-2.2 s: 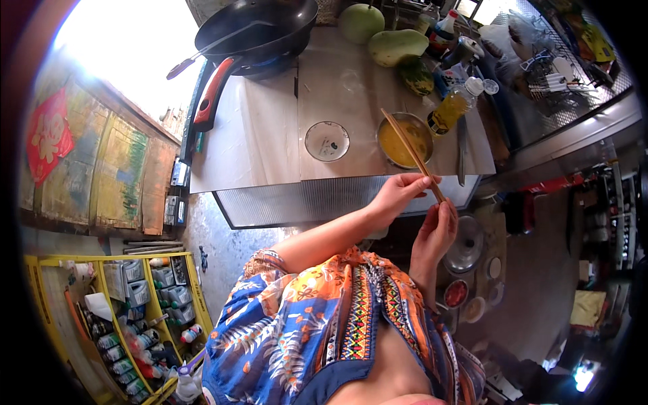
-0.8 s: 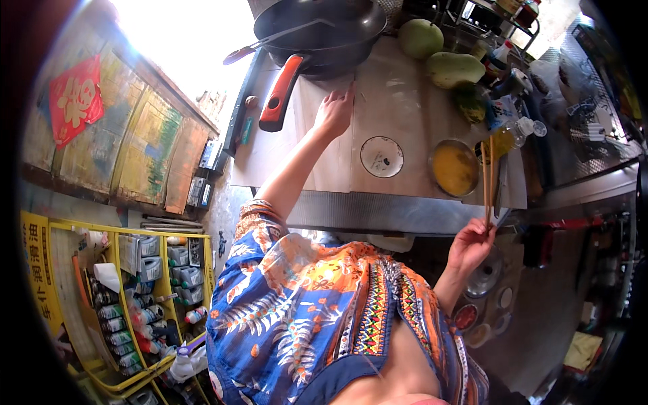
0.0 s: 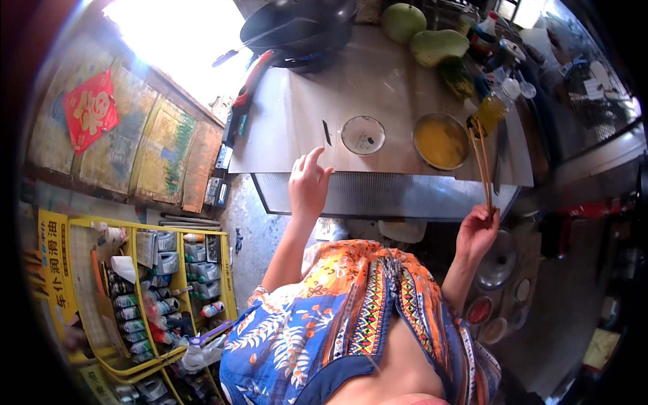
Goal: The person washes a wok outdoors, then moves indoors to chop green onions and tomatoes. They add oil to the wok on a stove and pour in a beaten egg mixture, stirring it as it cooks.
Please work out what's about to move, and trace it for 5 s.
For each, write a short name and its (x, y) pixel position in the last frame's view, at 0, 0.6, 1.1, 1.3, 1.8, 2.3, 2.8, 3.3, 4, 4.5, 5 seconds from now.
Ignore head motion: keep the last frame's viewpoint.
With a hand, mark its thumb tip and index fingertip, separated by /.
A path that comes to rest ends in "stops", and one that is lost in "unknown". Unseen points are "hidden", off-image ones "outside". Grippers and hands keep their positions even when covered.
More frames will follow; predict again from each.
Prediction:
pair of wooden chopsticks: (483, 167) (488, 196) (486, 220) (487, 225) (484, 230) (469, 218) (457, 184) (345, 17) outside hidden hidden
steel mixing bowl: (440, 142) (440, 142) (436, 133) (434, 128) (440, 152) (380, 155) (256, 35) (204, 12) (231, 10) (279, 27) outside
metal spatula with red handle: (248, 44) (248, 44) (248, 44) (248, 44) (248, 44) (248, 44) (250, 46) (252, 49) (299, 20) (339, 1) outside
left hand: (329, 170)/(323, 149) (425, 151)/(420, 146) (419, 137)/(416, 138) (416, 132)/(416, 131) (418, 146)/(422, 148) (340, 138)/(350, 132) (243, 55)/(236, 45) (207, 25)/(206, 16) (237, 27)/(236, 13) (270, 10)/(273, 13) outside
right hand: (498, 209)/(492, 209) (497, 234)/(494, 234) (494, 256)/(489, 256) (495, 261)/(490, 262) (493, 265)/(488, 267) (486, 250)/(481, 251) (491, 217)/(482, 216) (270, 50)/(265, 35) (301, 7)/(304, 0) outside outside

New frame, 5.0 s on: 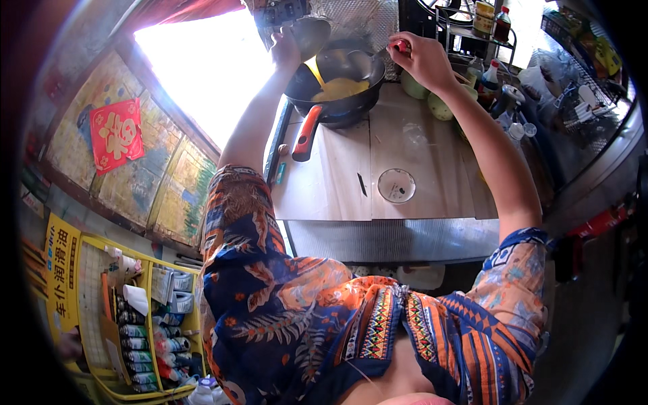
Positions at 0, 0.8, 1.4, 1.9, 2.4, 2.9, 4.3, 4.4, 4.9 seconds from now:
pair of wooden chopsticks: hidden (428, 51) (390, 44) (397, 52) (402, 60) (406, 67) (360, 46) (370, 50) (378, 62)
steel mixing bowl: (307, 38) (298, 38) (311, 44) (312, 46) (309, 50) (310, 53) (324, 60) (320, 58) (323, 40)
metal spatula with red handle: (383, 53) (358, 69) (339, 93) (336, 101) (334, 103) (334, 108) (350, 124) stops
left hand: (287, 41)/(281, 32) (279, 51)/(275, 29) (291, 55)/(286, 25) (289, 57)/(286, 31) (289, 57)/(284, 37) (292, 58)/(286, 40) (308, 71)/(303, 60) (302, 59)/(292, 55) (300, 55)/(294, 40)
right hand: (387, 50)/(390, 38) (375, 78)/(367, 64) (356, 104)/(353, 95) (357, 116)/(353, 104) (355, 123)/(350, 107) (356, 127)/(347, 111) (376, 32)/(369, 40) (394, 37)/(386, 45) (414, 63)/(405, 63)

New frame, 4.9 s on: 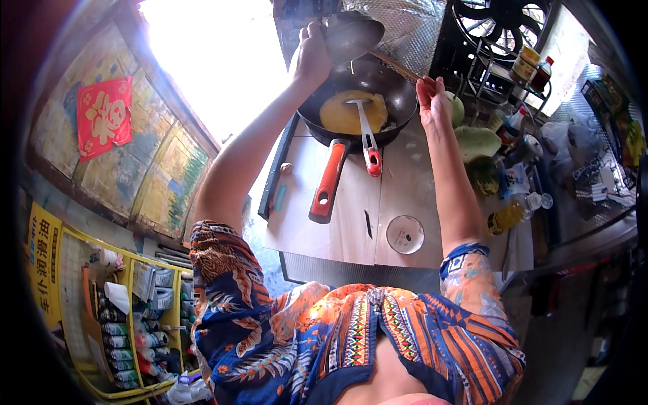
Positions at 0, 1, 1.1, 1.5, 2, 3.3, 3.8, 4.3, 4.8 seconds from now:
pair of wooden chopsticks: (401, 69) (404, 73) (402, 66) (388, 54) (374, 87) (424, 119) (440, 132) (358, 217) (341, 216)
steel mixing bowl: (351, 36) (356, 34) (359, 35) (364, 37) (348, 46) (331, 231) (335, 221) (321, 233) (321, 233)
left hand: (324, 47)/(320, 30) (326, 44)/(325, 24) (329, 45)/(329, 25) (340, 54)/(337, 30) (326, 60)/(316, 44) (309, 244)/(312, 238) (316, 232)/(317, 229) (303, 258)/(300, 240) (277, 274)/(279, 261)
right hand: (438, 78)/(428, 76) (446, 70)/(431, 75) (441, 60)/(427, 67) (396, 38)/(394, 51) (374, 75)/(382, 82) (437, 139)/(437, 132) (470, 159)/(467, 156) (360, 254)/(365, 246) (352, 247)/(357, 229)

